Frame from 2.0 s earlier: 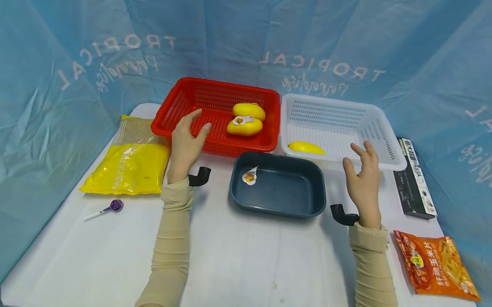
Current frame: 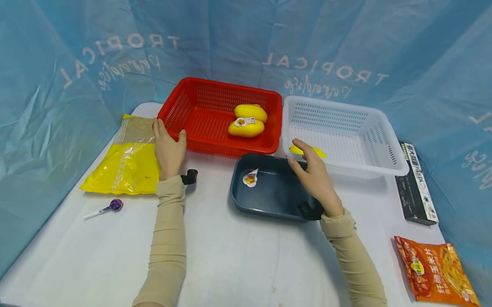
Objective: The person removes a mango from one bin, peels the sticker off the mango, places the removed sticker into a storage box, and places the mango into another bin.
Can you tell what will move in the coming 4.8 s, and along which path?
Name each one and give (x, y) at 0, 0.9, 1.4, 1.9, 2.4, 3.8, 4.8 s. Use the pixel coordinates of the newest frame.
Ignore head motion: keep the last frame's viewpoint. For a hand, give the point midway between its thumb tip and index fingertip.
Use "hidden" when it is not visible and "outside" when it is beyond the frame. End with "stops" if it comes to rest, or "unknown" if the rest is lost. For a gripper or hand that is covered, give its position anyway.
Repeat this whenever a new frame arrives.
white and orange fruit sticker: (245, 122) (245, 122) (245, 122) (245, 122) (243, 122) (241, 122) (242, 132)
right hand: (285, 150) (268, 130) (257, 126) (250, 123) (244, 124) (236, 118) (236, 134)

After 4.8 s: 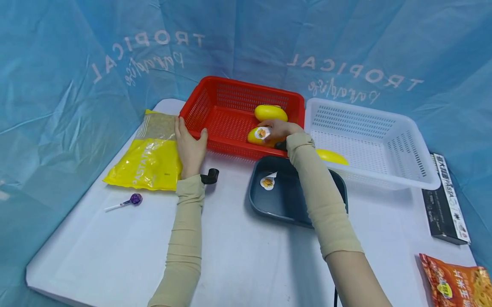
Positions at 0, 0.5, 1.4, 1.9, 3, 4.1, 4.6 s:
yellow mango: (264, 136) (264, 136) (261, 123) (264, 115) (269, 131) (279, 174) (279, 194)
white and orange fruit sticker: (262, 133) (262, 135) (261, 117) (266, 108) (274, 126) (284, 170) (284, 190)
right hand: (255, 135) (257, 137) (256, 121) (259, 112) (265, 129) (275, 174) (275, 193)

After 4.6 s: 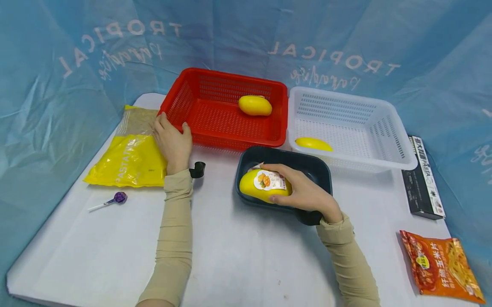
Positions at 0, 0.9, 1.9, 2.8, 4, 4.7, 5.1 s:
yellow mango: (264, 185) (264, 229) (260, 235) stops
white and orange fruit sticker: (269, 180) (270, 225) (264, 233) (269, 233) (268, 231) (271, 172) (274, 176)
left hand: (169, 117) (213, 115) (283, 203) (272, 220) (269, 212) (265, 169) (269, 168)
right hand: (261, 184) (259, 226) (259, 231) stops

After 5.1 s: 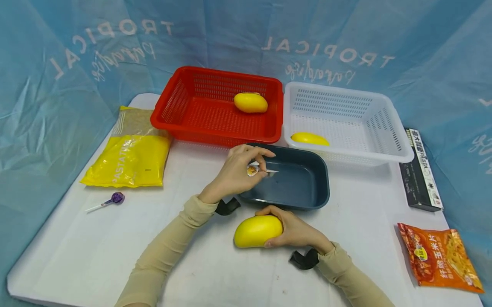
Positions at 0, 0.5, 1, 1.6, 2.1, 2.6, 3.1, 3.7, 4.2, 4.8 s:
yellow mango: (258, 231) (258, 231) (258, 231) (258, 231) (259, 230) (263, 236) (267, 232) stops
white and orange fruit sticker: (267, 171) (264, 183) (263, 186) stops
left hand: (265, 165) (264, 173) (262, 179) (266, 178) (275, 181) (283, 201) (274, 228) (267, 231) stops
right hand: (255, 228) (254, 228) (255, 228) (255, 228) (256, 227) (265, 228) (273, 228) (276, 232) (280, 230) (282, 210)

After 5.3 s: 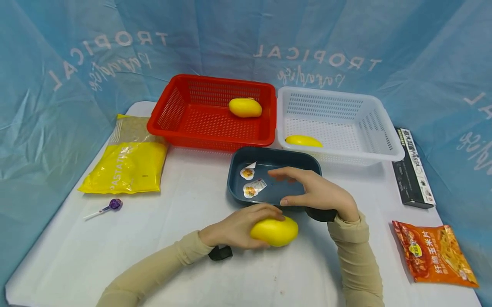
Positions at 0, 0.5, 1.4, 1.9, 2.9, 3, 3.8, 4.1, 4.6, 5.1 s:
yellow mango: (274, 231) (282, 222) (301, 180) (303, 160) (304, 136) (305, 132) (320, 123) (322, 122) (317, 125) (309, 121)
left hand: (271, 231) (278, 222) (298, 181) (298, 161) (300, 134) (302, 132) (315, 122) (318, 120) (314, 123) (309, 120)
right hand: (270, 188) (312, 156) (377, 146) (383, 148) (384, 147) unknown

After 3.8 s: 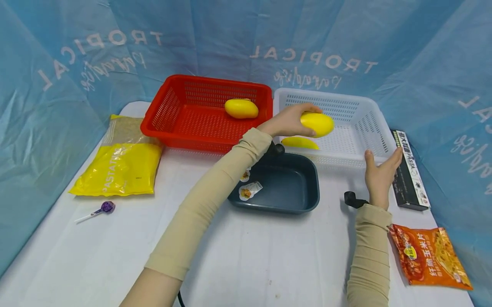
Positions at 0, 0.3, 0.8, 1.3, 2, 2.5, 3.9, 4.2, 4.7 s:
yellow mango: (316, 125) (318, 124) (313, 127) (305, 123) (305, 122) (302, 128) (298, 133) stops
left hand: (312, 123) (314, 122) (310, 124) (305, 121) (306, 120) (302, 125) (300, 130) (291, 136) (243, 137)

